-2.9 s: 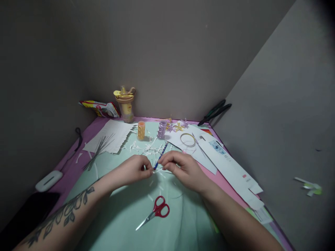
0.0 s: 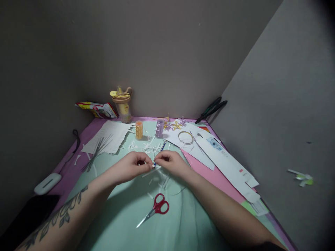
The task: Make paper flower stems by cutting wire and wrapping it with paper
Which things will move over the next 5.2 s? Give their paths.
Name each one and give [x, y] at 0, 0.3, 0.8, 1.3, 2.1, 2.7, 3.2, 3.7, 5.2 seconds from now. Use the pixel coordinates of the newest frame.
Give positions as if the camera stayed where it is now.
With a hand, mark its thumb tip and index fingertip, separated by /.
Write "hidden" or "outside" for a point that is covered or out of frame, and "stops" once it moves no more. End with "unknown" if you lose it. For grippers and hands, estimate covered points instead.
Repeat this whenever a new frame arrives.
thin wire with white paper strip: [154, 165] [157, 173] [148, 160] [149, 158] [157, 170] [147, 157] [152, 163] [155, 169] [157, 169]
left hand: [153, 167]/[152, 170] [153, 174]/[154, 178] [144, 155]/[145, 157] [148, 154]/[146, 158] [151, 173]/[154, 176] [144, 150]/[144, 153] [150, 163]/[151, 167] [150, 173]/[152, 176] [152, 174]/[154, 177]
right hand: [157, 161]/[155, 163] [165, 149]/[163, 151] [154, 162]/[155, 166] [150, 171]/[149, 167] [168, 147]/[166, 149] [150, 169]/[152, 167] [155, 166]/[151, 168] [165, 151]/[161, 153] [168, 144]/[166, 147]

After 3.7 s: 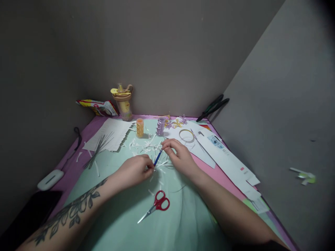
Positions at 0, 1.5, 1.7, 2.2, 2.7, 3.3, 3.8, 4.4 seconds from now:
thin wire with white paper strip: [157, 166] [158, 167] [157, 164] [148, 155] [150, 156] [158, 166] [148, 154] [151, 156]
left hand: [151, 170]/[153, 173] [154, 171]/[155, 175] [150, 167]/[152, 170] [145, 147]/[144, 150] [147, 151]/[146, 154] [153, 170]/[155, 173] [145, 148]/[144, 151] [150, 150]/[146, 154]
right hand: [166, 148]/[162, 150] [169, 142]/[168, 144] [168, 144]/[166, 147] [150, 165]/[153, 164] [155, 167]/[153, 169] [171, 139]/[170, 143] [151, 160]/[153, 159] [152, 167]/[153, 169]

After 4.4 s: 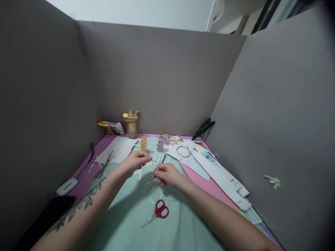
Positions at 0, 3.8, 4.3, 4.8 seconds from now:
thin wire with white paper strip: [153, 165] [121, 225] [124, 221] [161, 191]
left hand: [153, 158]/[150, 162] [118, 224]/[119, 224] [120, 224]/[121, 225] [158, 189]/[157, 193]

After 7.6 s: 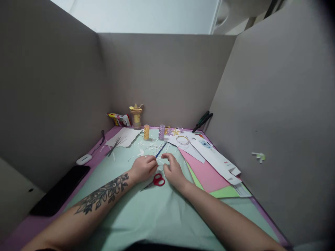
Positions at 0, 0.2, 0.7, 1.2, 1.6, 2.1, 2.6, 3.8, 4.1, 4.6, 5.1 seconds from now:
left hand: [157, 167]/[158, 168] [152, 170]/[154, 170] [153, 167]/[154, 168] [150, 163]/[152, 164] [151, 162]/[152, 163] [155, 157]/[153, 160] [158, 158]/[156, 162] stops
right hand: [167, 166]/[163, 158] [171, 170]/[168, 162] [171, 167]/[168, 160] [166, 169]/[162, 162] [166, 166]/[162, 159] [168, 164]/[164, 156] [165, 165]/[162, 154] [161, 161]/[161, 163] stops

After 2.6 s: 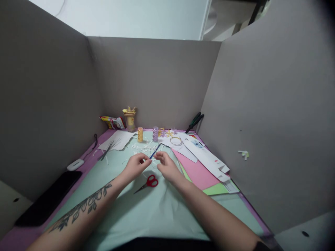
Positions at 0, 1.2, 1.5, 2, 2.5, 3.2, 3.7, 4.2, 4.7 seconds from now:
left hand: [151, 158]/[149, 161] [152, 158]/[153, 159] [151, 159]/[153, 159] [151, 159]/[152, 159] [151, 160]/[151, 161] [152, 169]/[154, 171] [147, 158]/[148, 159] [149, 158]/[149, 159] [152, 163]/[152, 164]
right hand: [159, 164]/[156, 154] [154, 161]/[154, 163] [155, 162]/[155, 164] [154, 162]/[155, 164] [155, 161]/[155, 162] [158, 158]/[157, 159] [153, 160]/[154, 162] [151, 164]/[152, 166] [154, 163]/[155, 165]

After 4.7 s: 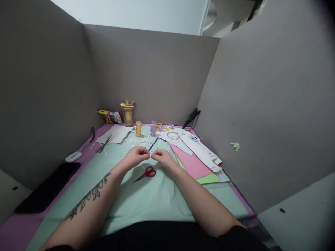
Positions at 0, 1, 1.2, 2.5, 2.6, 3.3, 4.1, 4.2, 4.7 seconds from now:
left hand: [149, 156]/[150, 157] [145, 157]/[146, 159] [143, 152]/[144, 153] [146, 163]/[149, 165] [146, 162]/[148, 164] [145, 151]/[145, 152] [149, 161]/[150, 163] [148, 161]/[150, 163] [145, 156]/[147, 157]
right hand: [151, 156]/[152, 158] [151, 154]/[151, 155] [149, 156]/[150, 156] [154, 151]/[153, 152] [154, 150]/[153, 152] [148, 157]/[149, 156] [155, 151]/[156, 153] [155, 150]/[155, 153] [152, 154]/[151, 156]

